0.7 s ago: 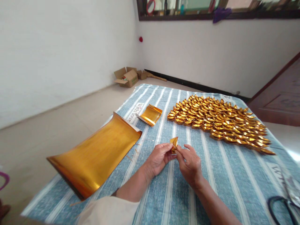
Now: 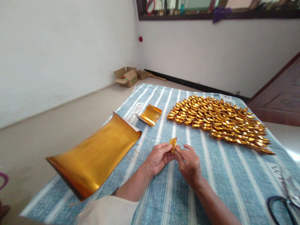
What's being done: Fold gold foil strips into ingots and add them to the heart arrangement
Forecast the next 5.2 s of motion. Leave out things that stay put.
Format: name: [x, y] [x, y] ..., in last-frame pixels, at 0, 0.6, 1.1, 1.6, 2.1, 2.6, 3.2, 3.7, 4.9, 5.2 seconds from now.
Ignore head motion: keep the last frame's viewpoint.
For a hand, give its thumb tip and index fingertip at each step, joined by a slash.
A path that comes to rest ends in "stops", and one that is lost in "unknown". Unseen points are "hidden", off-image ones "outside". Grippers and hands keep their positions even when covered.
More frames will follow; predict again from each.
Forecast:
left hand: [173, 146]/[174, 147] [172, 146]/[173, 147] [173, 145]/[173, 147] [179, 152]/[181, 147] [177, 152]/[180, 149] [172, 149]/[173, 139] [171, 146]/[175, 145] stops
right hand: [178, 152]/[172, 151] [177, 152]/[171, 148] [177, 151]/[173, 147] [182, 145]/[181, 140] [182, 145]/[180, 146] [180, 147]/[179, 147] [178, 147]/[179, 151] [177, 147]/[180, 152] stops

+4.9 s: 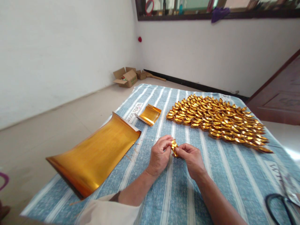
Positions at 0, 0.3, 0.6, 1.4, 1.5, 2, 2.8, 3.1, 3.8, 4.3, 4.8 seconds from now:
left hand: [170, 146]/[174, 145] [171, 147]/[174, 144] [171, 146]/[172, 148] [174, 147]/[175, 150] [174, 147]/[175, 150] [176, 147]/[177, 152] stops

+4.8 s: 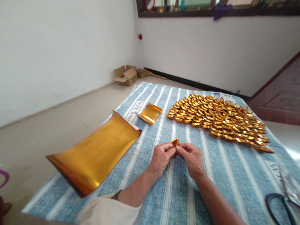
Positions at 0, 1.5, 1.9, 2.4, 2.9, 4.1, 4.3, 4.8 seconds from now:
left hand: [178, 148]/[179, 152] [178, 149]/[176, 153] [174, 145]/[173, 145] [173, 146]/[174, 144] [173, 146]/[174, 144] [172, 145]/[172, 143] [171, 145]/[171, 144] [173, 144]/[174, 142]
right hand: [177, 147]/[177, 150] [176, 147]/[174, 149] [175, 151]/[175, 142] [176, 151]/[173, 143] [176, 150]/[174, 143] [176, 147]/[174, 148] [176, 146]/[174, 147] [176, 146]/[173, 145]

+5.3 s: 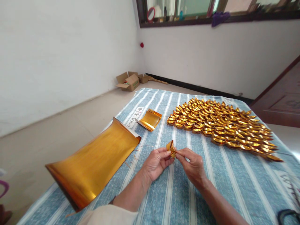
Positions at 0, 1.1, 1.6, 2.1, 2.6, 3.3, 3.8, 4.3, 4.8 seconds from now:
left hand: [172, 153]/[175, 149] [168, 146]/[172, 146] [168, 148]/[175, 149] [172, 153]/[173, 150] [172, 151]/[173, 150] stops

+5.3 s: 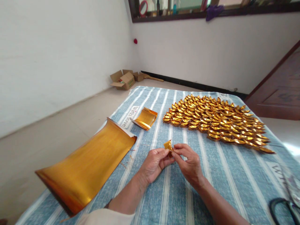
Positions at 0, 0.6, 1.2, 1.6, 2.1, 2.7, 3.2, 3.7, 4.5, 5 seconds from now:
small folded gold foil ingot: [168, 147] [167, 146] [168, 147] [168, 147] [167, 147] [168, 147] [167, 147] [172, 148] [173, 151] [170, 152]
left hand: [171, 150]/[173, 152] [170, 150]/[172, 150] [170, 150]/[172, 150] [170, 151]/[172, 150] [169, 150]/[172, 150] [165, 145]/[171, 145] [169, 149]/[172, 149] [172, 155]/[175, 149] [172, 160]/[173, 159] [169, 150]/[168, 145]
right hand: [174, 153]/[171, 153] [174, 153]/[169, 148] [174, 153]/[167, 147] [173, 153]/[167, 145] [173, 152]/[168, 146] [173, 151]/[170, 149] [172, 153]/[169, 150] [175, 148]/[174, 145] [172, 152]/[172, 150] [172, 153]/[172, 149]

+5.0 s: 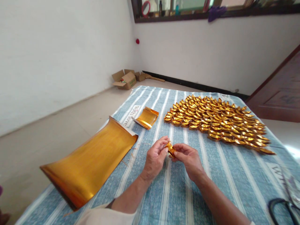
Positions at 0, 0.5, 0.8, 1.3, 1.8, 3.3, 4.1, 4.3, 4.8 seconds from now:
left hand: [170, 149]/[169, 144] [170, 147]/[168, 149] [169, 148]/[170, 148] [169, 149]/[170, 148] [171, 149]/[172, 148] [173, 149]/[172, 151] [174, 149]/[174, 152] [174, 149]/[174, 152] [172, 149]/[171, 152]
right hand: [173, 151]/[173, 148] [173, 150]/[173, 147] [173, 152]/[171, 149] [173, 152]/[171, 151] [173, 150]/[174, 154] [173, 149]/[175, 155] [172, 150]/[173, 154] [172, 150]/[173, 154] [172, 151]/[172, 151]

